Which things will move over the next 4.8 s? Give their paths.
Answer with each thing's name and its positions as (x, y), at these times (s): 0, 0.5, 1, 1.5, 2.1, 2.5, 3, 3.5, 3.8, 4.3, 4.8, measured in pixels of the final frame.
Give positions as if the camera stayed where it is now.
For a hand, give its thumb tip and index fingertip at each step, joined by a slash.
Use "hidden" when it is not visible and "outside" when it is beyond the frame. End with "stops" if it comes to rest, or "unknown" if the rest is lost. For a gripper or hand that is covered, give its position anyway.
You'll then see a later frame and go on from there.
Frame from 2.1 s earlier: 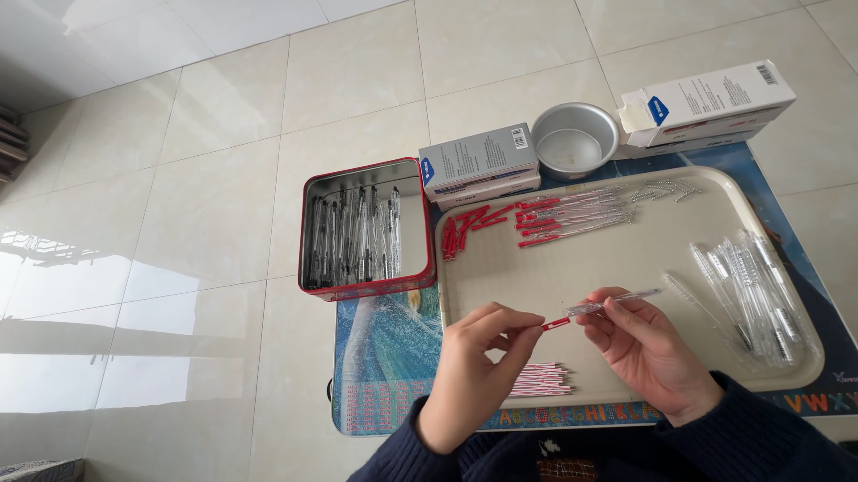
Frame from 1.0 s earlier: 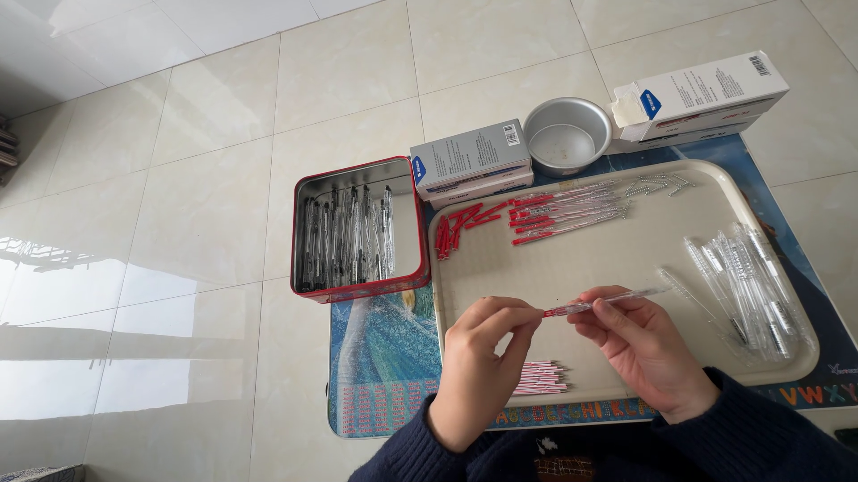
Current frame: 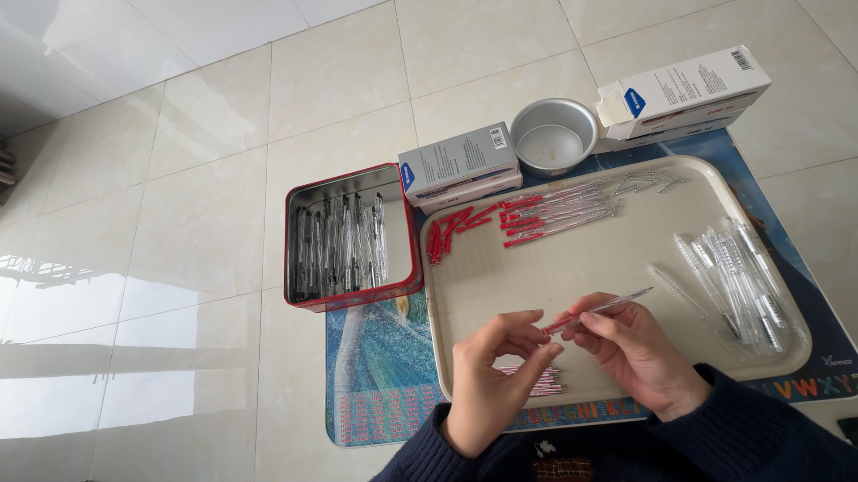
clear pen barrel: (601, 309) (603, 302) (604, 304) (603, 304) (555, 227) (555, 233) (555, 233) (555, 233) (555, 233) (555, 233) hidden
red pen clicker: (558, 325) (553, 311) (557, 308) (563, 317) (518, 239) (518, 243) (518, 243) (518, 243) (518, 243) (518, 243) hidden
red ink refill: hidden hidden hidden hidden hidden hidden hidden (457, 360) (437, 343) (434, 336) (608, 465)
small metal spring: hidden hidden hidden hidden hidden hidden hidden hidden hidden (660, 192) (671, 351)
left hand: (557, 353)/(541, 319) (561, 355)/(535, 305) (556, 353)/(541, 305) (552, 349)/(545, 311) (502, 249)/(501, 247) (498, 244)/(500, 223) (504, 382)/(496, 370) (470, 360)/(463, 356) (450, 339)/(445, 343) (443, 334)/(441, 335) (605, 475)/(628, 428)
right hand: (587, 321)/(574, 310) (586, 313)/(571, 301) (593, 311)/(579, 299) (594, 308)/(586, 301) (574, 325)/(562, 293) (585, 320)/(574, 294) (596, 309)/(586, 297) (698, 259)/(686, 236) (672, 200)/(667, 192) (675, 194)/(672, 194) (684, 367)/(660, 348)

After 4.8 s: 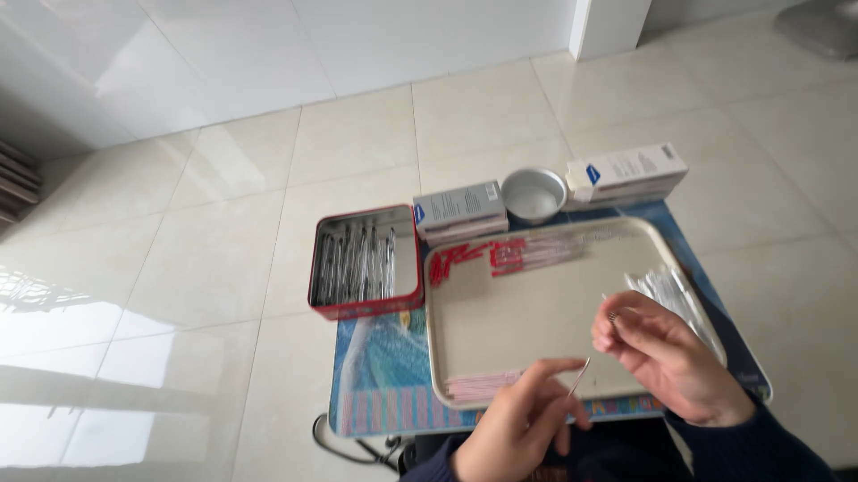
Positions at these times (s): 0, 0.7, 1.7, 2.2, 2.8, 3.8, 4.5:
red ink refill: (566, 398) (584, 429) (549, 405) (547, 416) (552, 415) (548, 407) (555, 391)
small metal spring: (613, 316) (604, 362) (585, 382) (581, 398) (585, 399) (581, 380) hidden
clear pen barrel: (637, 312) (637, 312) (637, 312) (637, 312) (637, 312) (623, 313) (611, 315)
left hand: (564, 406)/(580, 368) (589, 429)/(605, 370) (552, 423)/(574, 396) (565, 422)/(570, 397) (564, 422)/(570, 416) (560, 412)/(564, 401) (558, 404)/(561, 395)
right hand: (622, 328)/(605, 314) (617, 360)/(600, 334) (609, 385)/(587, 384) (588, 409)/(569, 387) (585, 413)/(583, 406) (625, 319)/(614, 323) (623, 311)/(608, 314)

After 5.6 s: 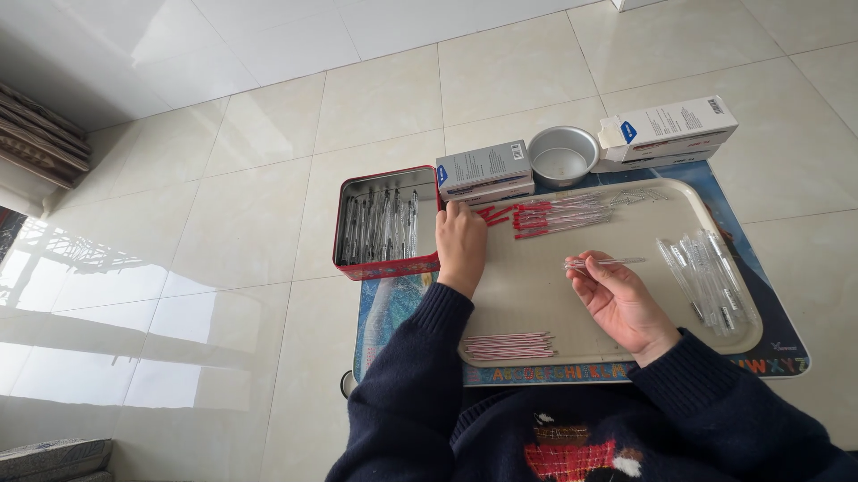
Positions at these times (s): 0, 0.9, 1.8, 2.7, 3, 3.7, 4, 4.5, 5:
red ink refill: (603, 264) (598, 269) (603, 274) (593, 274) (591, 280) (593, 280) (598, 273) hidden hidden
clear pen barrel: (603, 264) (596, 269) (601, 274) (592, 273) (588, 279) (589, 281) (595, 273) hidden hidden
left hand: (464, 225)/(470, 223) (522, 290)/(524, 288) (540, 295)/(534, 282) (543, 297)/(533, 276) (569, 304)/(556, 288) (537, 297)/(544, 289) (541, 280)/(541, 277) (509, 213)/(514, 212) (477, 215)/(485, 208)
right hand: (592, 260)/(583, 255) (583, 268)/(578, 266) (577, 276)/(573, 271) (572, 278)/(563, 264) (565, 282)/(556, 270) (567, 287)/(559, 277) (566, 276)/(560, 267) unknown

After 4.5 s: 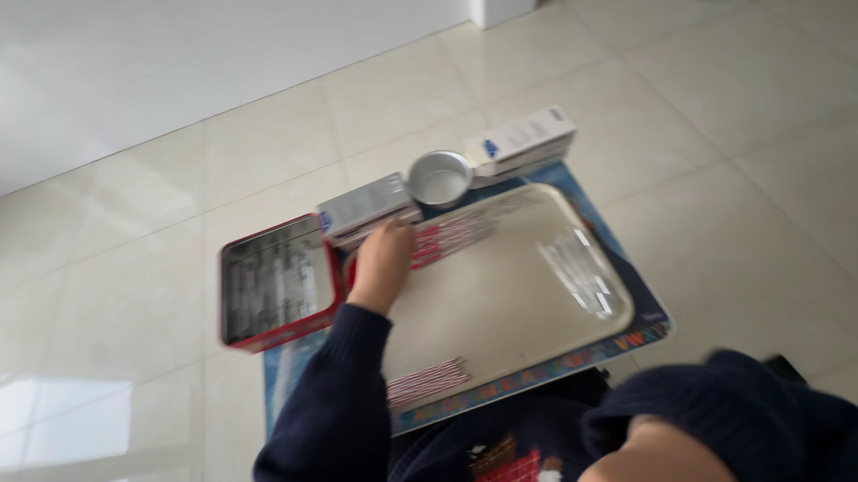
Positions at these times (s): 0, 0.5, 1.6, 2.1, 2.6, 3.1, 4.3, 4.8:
red ink refill: hidden hidden (434, 374) (434, 369) (439, 376) (428, 372) (468, 423) (464, 423)
small metal spring: hidden hidden hidden hidden (532, 203) (521, 271) (503, 367) (491, 379)
left hand: (403, 245)/(408, 242) (372, 253)/(379, 244) (421, 378)/(415, 377) (424, 377)/(417, 374) (429, 385)/(422, 381) (429, 390)/(432, 355) (462, 442)/(488, 397) (464, 440)/(484, 393)

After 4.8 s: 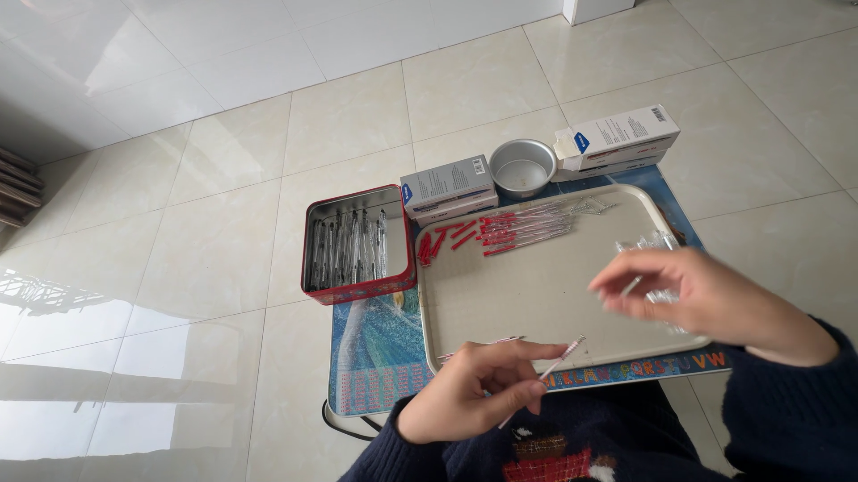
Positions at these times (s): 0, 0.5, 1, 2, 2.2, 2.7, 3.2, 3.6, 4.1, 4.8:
red ink refill: (542, 379) (528, 379) (523, 367) (537, 299) (568, 280) (570, 284) (567, 287) (568, 288) (563, 299) (571, 297)
small metal spring: (575, 344) (557, 346) (548, 332) hidden hidden hidden hidden hidden hidden hidden
clear pen barrel: hidden (623, 275) (595, 265) (546, 295) (566, 280) (569, 283) (565, 288) (565, 289) (561, 301) (568, 298)
red pen clicker: hidden hidden hidden hidden hidden hidden (513, 301) (514, 302) (524, 315) (533, 316)
left hand: (540, 394)/(566, 356) (525, 394)/(550, 355) (515, 383)/(542, 342) (500, 280)/(501, 263) (455, 235)/(467, 228) (451, 253)/(450, 250) (497, 317)/(502, 310) (493, 316)/(498, 306) (510, 326)/(512, 309) (518, 321)/(521, 306)
right hand: (615, 314)/(599, 295) (620, 278)/(632, 278) (615, 256)/(600, 254) (558, 291)/(549, 288) (571, 282)/(561, 274) (566, 286)/(556, 278) (560, 288)/(552, 282) (564, 290)/(554, 283) (550, 305)/(543, 301) (552, 309)/(543, 299)

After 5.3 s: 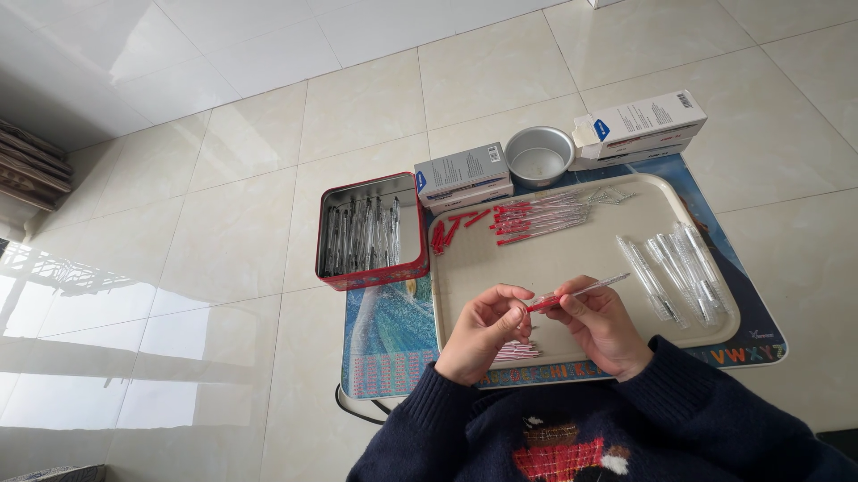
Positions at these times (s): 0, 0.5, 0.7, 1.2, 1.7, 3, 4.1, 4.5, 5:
clear pen barrel: (582, 291) (582, 289) (581, 290) (544, 229) (541, 242) stops
red pen clicker: (542, 305) (541, 304) (535, 299) (517, 236) (514, 251) stops
red ink refill: hidden hidden hidden (501, 332) (503, 330) (527, 339) (563, 353) (555, 347) (542, 345)
small metal spring: hidden hidden hidden hidden hidden (579, 302) (589, 316) (579, 318) (564, 317)
clear pen barrel: (641, 274) (641, 274) (641, 274) (641, 274) (641, 274) (641, 274) (641, 274) (641, 274) (625, 281)
left hand: (522, 310)/(530, 295) (535, 323)/(532, 296) (531, 300)/(534, 290) (507, 218)/(509, 209) (497, 337)/(492, 330) (519, 348)/(544, 321) (559, 364)/(582, 329) (550, 361)/(572, 328) (541, 358)/(560, 323)
right hand: (564, 299)/(557, 291) (557, 301)/(551, 294) (545, 303)/(541, 276) (558, 287)/(558, 258) (708, 227)/(699, 215) (603, 291)/(585, 277) (604, 315)/(597, 301) (617, 300)/(609, 284) (632, 294)/(639, 287)

